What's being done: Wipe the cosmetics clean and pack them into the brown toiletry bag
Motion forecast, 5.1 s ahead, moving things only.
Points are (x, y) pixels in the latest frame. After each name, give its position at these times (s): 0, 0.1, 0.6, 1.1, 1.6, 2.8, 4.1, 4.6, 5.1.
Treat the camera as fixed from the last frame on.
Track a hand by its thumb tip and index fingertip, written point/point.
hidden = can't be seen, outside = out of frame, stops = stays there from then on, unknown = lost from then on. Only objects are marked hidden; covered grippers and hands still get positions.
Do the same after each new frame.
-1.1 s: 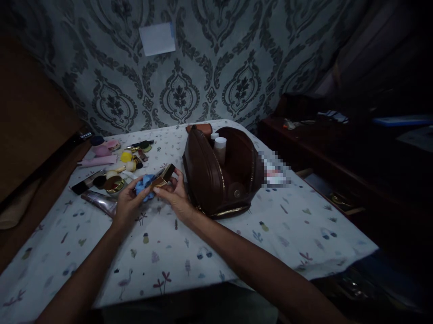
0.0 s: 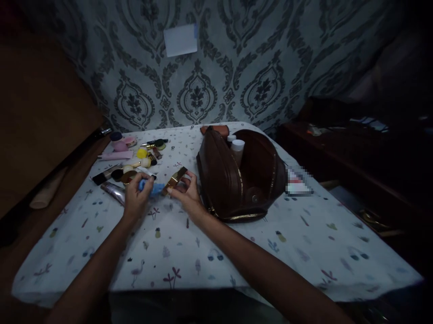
blue wiping cloth: (153, 188) (145, 190) (159, 196) (153, 186) (182, 180) (212, 182) (211, 188) stops
square gold jar with black lid: (177, 182) (177, 182) (172, 186) (173, 180) (207, 163) (265, 147) hidden hidden hidden
left hand: (152, 177)/(150, 182) (148, 174)/(143, 177) (168, 194)/(169, 185) (161, 179)/(161, 173) (189, 151)/(183, 160) (211, 176)/(232, 169) stops
right hand: (168, 189)/(184, 173) (168, 189)/(184, 173) (159, 202)/(174, 175) (160, 204)/(174, 162) (199, 187)/(199, 139) (264, 164)/(256, 127) (248, 170)/(245, 161) (251, 170)/(244, 159) (248, 170)/(239, 164)

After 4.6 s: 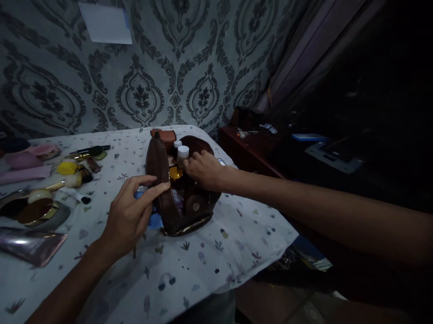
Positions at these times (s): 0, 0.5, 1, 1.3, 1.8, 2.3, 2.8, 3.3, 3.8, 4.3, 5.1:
small bottle with purple cap: (177, 197) (177, 197) (177, 197) (177, 197) (177, 197) hidden hidden hidden hidden (181, 162) (198, 151)
right hand: (195, 176)/(188, 166) (192, 176)/(185, 170) (193, 175)/(185, 170) (194, 174)/(189, 172) (194, 181)/(191, 174) (190, 210)/(186, 217) (186, 210)/(178, 213) (182, 212)/(175, 213) (184, 206)/(183, 210) (181, 161)/(181, 156) (191, 146)/(193, 144)

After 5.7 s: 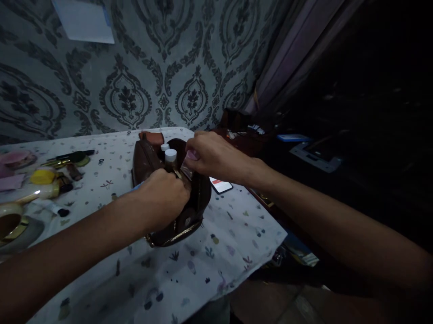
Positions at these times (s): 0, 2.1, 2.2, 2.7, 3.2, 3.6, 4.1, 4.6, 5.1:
blue wiping cloth: (137, 187) (140, 189) (139, 188) (148, 214) (137, 218) (138, 218) (135, 220) (141, 219) (115, 222)
small bottle with purple cap: (190, 161) (189, 169) (189, 170) hidden hidden hidden hidden hidden (190, 169)
left hand: (169, 202)/(181, 193) (180, 197)/(188, 189) (181, 195)/(189, 191) (171, 173)/(174, 180) (152, 182)/(159, 183) (151, 184)/(156, 184) (150, 184)/(156, 186) (152, 182)/(161, 184) (115, 188)/(126, 183)
right hand: (191, 157)/(191, 158) (190, 163)/(186, 163) (191, 163)/(187, 163) (183, 182)/(178, 174) (180, 177)/(179, 181) (177, 180)/(179, 185) (180, 183)/(182, 188) (181, 183)/(184, 190) (175, 182)/(179, 191)

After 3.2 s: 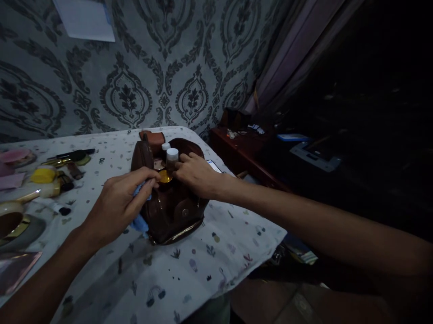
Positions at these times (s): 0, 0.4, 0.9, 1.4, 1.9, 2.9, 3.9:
blue wiping cloth: (140, 216) (140, 217) (138, 218) (143, 217) (118, 220) (80, 227) (28, 226)
left hand: (155, 181)/(161, 182) (153, 183)/(158, 183) (152, 182)/(158, 184) (154, 181)/(163, 183) (118, 186)/(128, 181) (70, 232)/(78, 226) (34, 231)/(34, 215)
right hand: (181, 176)/(180, 180) (178, 179)/(180, 184) (181, 182)/(183, 187) (183, 182)/(185, 189) (178, 180)/(181, 189) (76, 234)/(84, 227) (80, 244)/(76, 235)

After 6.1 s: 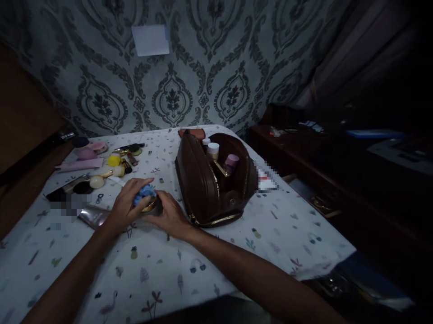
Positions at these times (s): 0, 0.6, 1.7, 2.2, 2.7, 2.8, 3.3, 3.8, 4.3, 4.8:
blue wiping cloth: (144, 194) (144, 203) (138, 195) (134, 189) (142, 187) (142, 185) (142, 189) (142, 191) (140, 204) (140, 209)
frosted round jar with gold lid: (152, 205) (152, 209) (151, 205) (152, 196) (157, 192) (157, 191) (159, 189) (160, 189) (153, 200) (152, 201)
left hand: (148, 194)/(153, 180) (152, 202)/(152, 197) (146, 191)/(150, 192) (136, 192)/(137, 177) (140, 183)/(150, 183) (144, 193)/(146, 170) (145, 194)/(147, 198) (146, 199)/(153, 181) (144, 198)/(151, 182) (144, 194)/(150, 187)
right hand: (141, 218)/(147, 197) (140, 227)/(152, 187) (141, 219)/(151, 189) (155, 193)/(156, 192) (159, 191)/(160, 188) (161, 189)/(160, 188) (167, 184)/(160, 189) (161, 188)/(162, 185) (152, 196)/(154, 197) (148, 202)/(153, 197)

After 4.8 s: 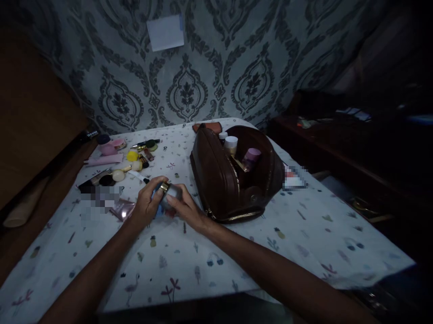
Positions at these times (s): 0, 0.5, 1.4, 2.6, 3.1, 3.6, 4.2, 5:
blue wiping cloth: (158, 202) (159, 208) (160, 209) (156, 211) (154, 210) (154, 209) (152, 208) (150, 198)
frosted round jar with gold lid: (169, 194) (170, 191) (170, 192) (166, 194) (165, 195) (164, 192) (164, 194) (164, 203)
left hand: (162, 188)/(167, 181) (160, 186)/(166, 182) (160, 187)/(166, 183) (155, 181)/(162, 184) (154, 180)/(161, 183) (153, 179)/(160, 183) (149, 180)/(159, 183) (141, 174)/(156, 180)
right hand: (166, 196)/(170, 191) (163, 199)/(171, 181) (165, 198)/(171, 182) (167, 190)/(168, 187) (161, 209)/(166, 185) (160, 207)/(168, 184) (160, 208)/(167, 185) (158, 210)/(161, 191)

